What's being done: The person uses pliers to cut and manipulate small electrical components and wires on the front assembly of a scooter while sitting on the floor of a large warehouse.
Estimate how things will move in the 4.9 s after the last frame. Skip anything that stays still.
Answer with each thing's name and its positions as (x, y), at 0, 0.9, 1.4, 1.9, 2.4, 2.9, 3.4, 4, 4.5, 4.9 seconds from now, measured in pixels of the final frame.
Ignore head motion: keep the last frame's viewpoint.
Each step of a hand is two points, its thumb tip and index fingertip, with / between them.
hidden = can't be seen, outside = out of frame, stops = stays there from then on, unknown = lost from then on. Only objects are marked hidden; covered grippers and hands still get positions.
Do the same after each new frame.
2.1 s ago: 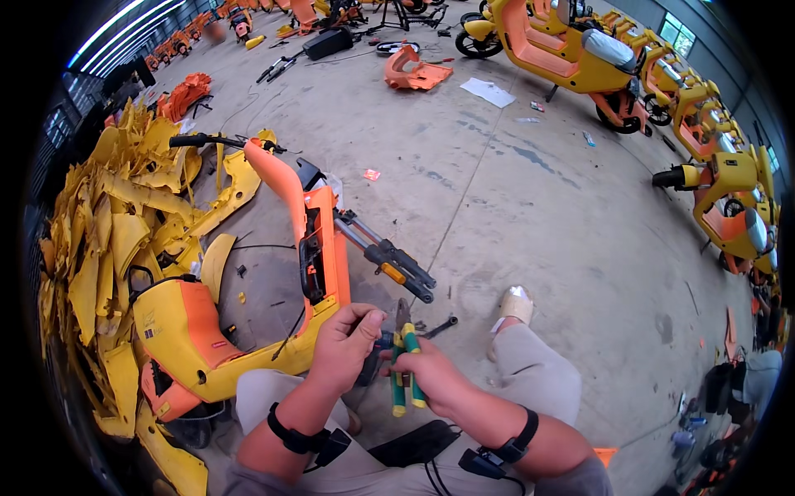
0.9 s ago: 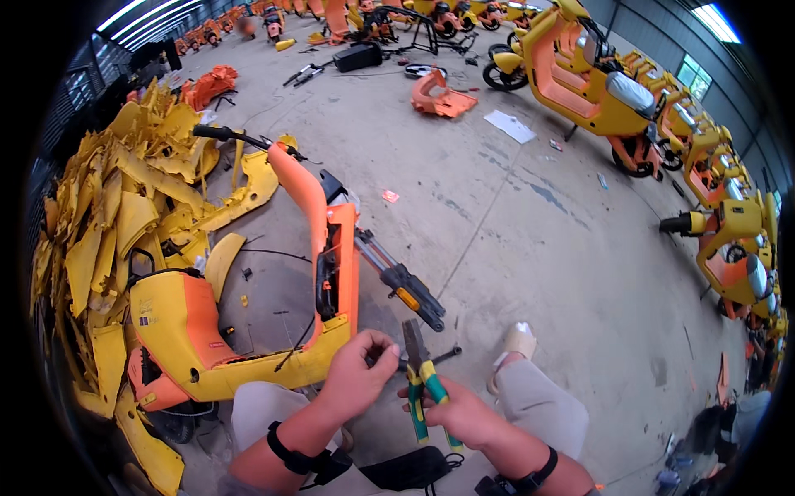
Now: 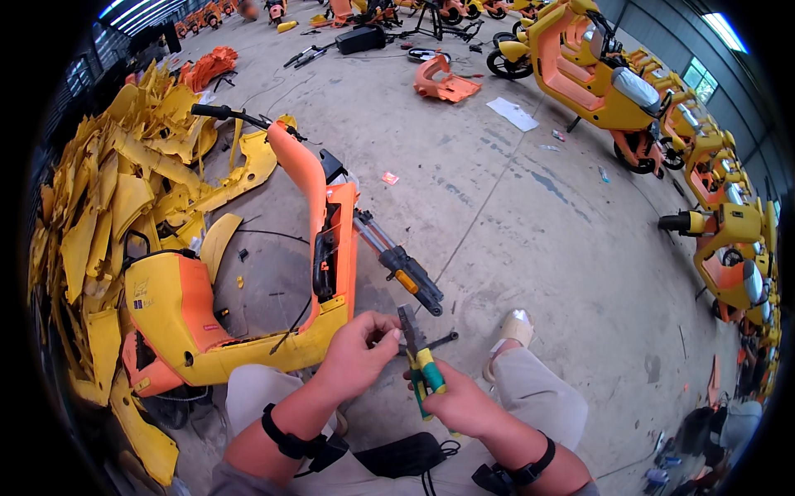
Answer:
green and yellow pliers: (419, 357) (416, 350) (411, 350) (408, 350) (411, 346) (418, 345) (425, 339) (419, 351) (413, 353) (411, 350)
short thin wire: (400, 337) (393, 328) stops
right hand: (427, 402)/(411, 370) (414, 388)/(416, 355) (403, 387)/(406, 374) (403, 380)/(404, 372) (403, 373)/(407, 368) (409, 370)/(415, 369) (430, 355)/(444, 345) (410, 379)/(403, 370) (408, 384)/(405, 370) (407, 382)/(409, 364)

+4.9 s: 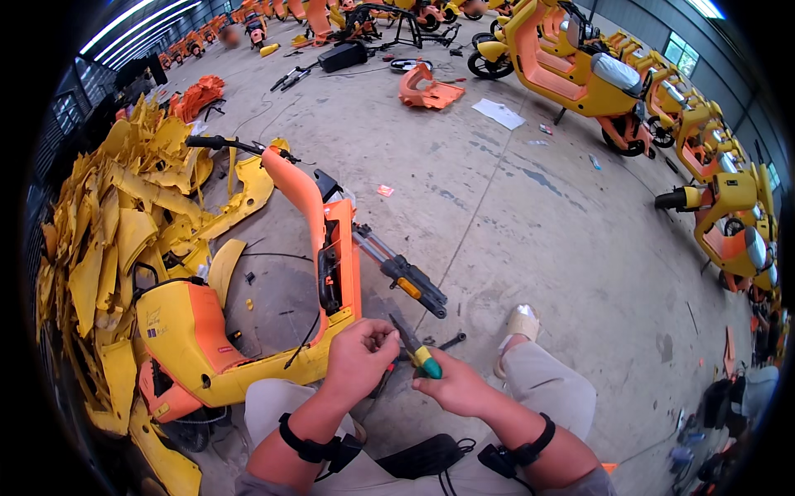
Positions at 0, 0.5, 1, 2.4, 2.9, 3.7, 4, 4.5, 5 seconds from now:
green and yellow pliers: (417, 351) (418, 349) (420, 344) (411, 356) (397, 341) (397, 335) (394, 330) (392, 328) (444, 329)
left hand: (396, 339)/(392, 337) (394, 335)/(391, 333) (392, 335)/(390, 333) (392, 339)/(387, 336) (371, 329)/(368, 324) (387, 326)/(373, 316) (389, 323)/(375, 313) (389, 327)/(377, 316) (385, 327)/(379, 322)
right hand: (416, 382)/(417, 365) (414, 372)/(417, 359) (424, 364)/(431, 352) (411, 388)/(407, 374) (409, 372)/(400, 351) (400, 366)/(398, 352) (394, 355)/(395, 342) (401, 362)/(411, 341) (432, 357)/(429, 347)

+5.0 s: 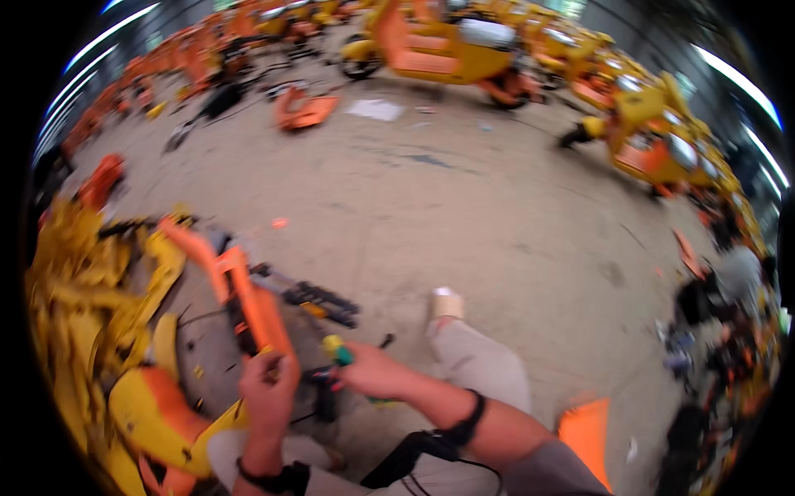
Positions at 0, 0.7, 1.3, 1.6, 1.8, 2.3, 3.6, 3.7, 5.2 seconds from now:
green and yellow pliers: (333, 347) (320, 375) (315, 377) (312, 380) (313, 370) (291, 361) (325, 363) (321, 361) (317, 374)
left hand: (282, 363)/(277, 360) (284, 372)/(281, 370) (287, 374)/(282, 374) (284, 375)/(279, 375) (278, 376)/(276, 375) (263, 367)/(258, 363) (278, 374)/(279, 371) (279, 373)/(281, 369) (285, 371)/(284, 369)
right hand: (330, 377)/(328, 368) (332, 401)/(322, 385) (331, 404)/(318, 380) (326, 400)/(320, 377) (330, 386)/(324, 367) (314, 384)/(307, 365) (333, 402)/(330, 396) (334, 406)/(329, 397) (334, 410)/(328, 396)

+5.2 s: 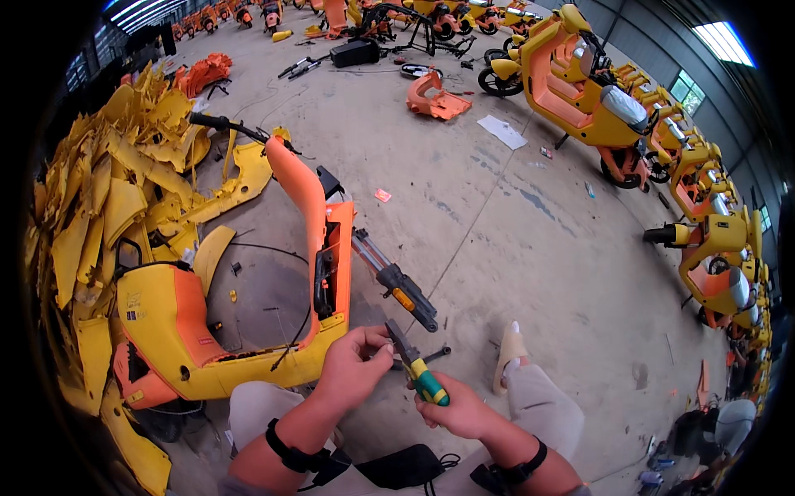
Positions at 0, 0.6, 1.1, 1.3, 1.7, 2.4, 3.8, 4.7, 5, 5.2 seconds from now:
right hand: (417, 406)/(412, 389) (430, 399)/(423, 370) (424, 417)/(401, 387) (423, 418)/(400, 388) (421, 418)/(402, 376) (430, 403)/(421, 363) (432, 406)/(414, 371) stops

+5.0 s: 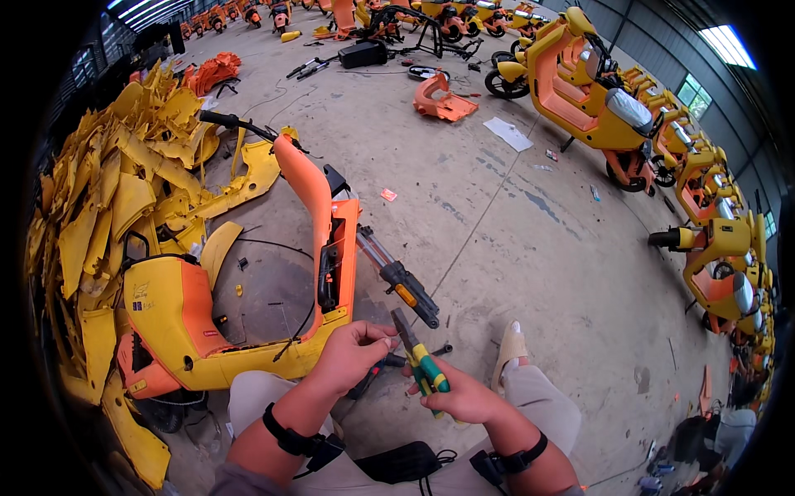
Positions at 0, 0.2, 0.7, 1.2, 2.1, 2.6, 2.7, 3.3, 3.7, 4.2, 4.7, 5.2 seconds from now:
green and yellow pliers: (417, 353) (416, 353) (415, 351) (415, 350) (414, 356) (394, 342) (403, 344) (427, 333) (401, 347) (410, 362) stops
left hand: (388, 341)/(388, 341) (388, 341)/(387, 342) (387, 340)/(386, 341) (385, 341)/(386, 342) (382, 342)/(388, 342) (364, 333)/(369, 329) (362, 331)/(366, 326) (371, 326)/(371, 319) (367, 334)/(371, 325) (377, 345)/(378, 347) (382, 343)/(385, 343) (382, 343)/(386, 346)
right hand: (424, 401)/(409, 364) (423, 400)/(410, 365) (422, 391)/(415, 354) (425, 390)/(417, 351) (423, 397)/(407, 368) (418, 379)/(419, 334) (417, 381)/(415, 339) (423, 376)/(418, 346) (411, 395)/(396, 360) (423, 408)/(401, 368) (426, 408)/(407, 360) (419, 399)/(413, 364)

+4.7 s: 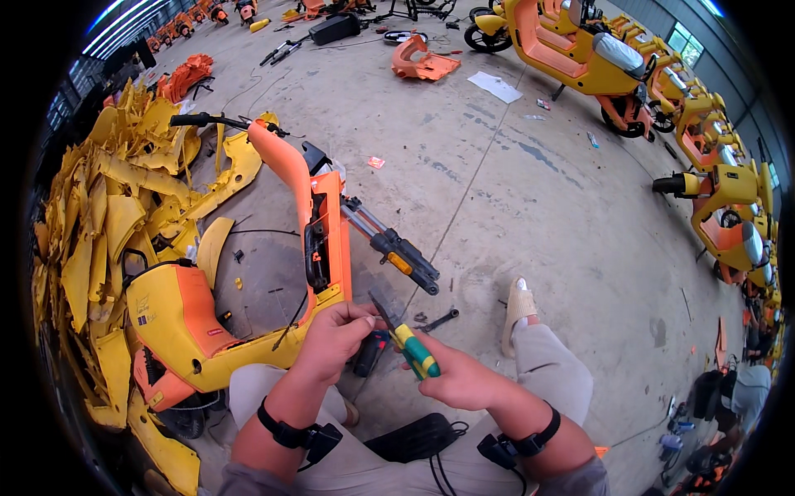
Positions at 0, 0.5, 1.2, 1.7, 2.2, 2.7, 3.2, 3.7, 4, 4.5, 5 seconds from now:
green and yellow pliers: (401, 334) (401, 334) (402, 334) (407, 331) (401, 336) (399, 336) (404, 331) (416, 318) (416, 320) (420, 320) (425, 311)
right hand: (425, 386)/(400, 335) (417, 376)/(409, 338) (421, 372)/(416, 354) (420, 381)/(401, 354) (423, 381)/(401, 344) (424, 376)/(410, 338) (427, 372)/(417, 341) (434, 364)/(426, 340) (432, 361)/(430, 331) (435, 367)/(428, 337) (437, 358)/(425, 329)

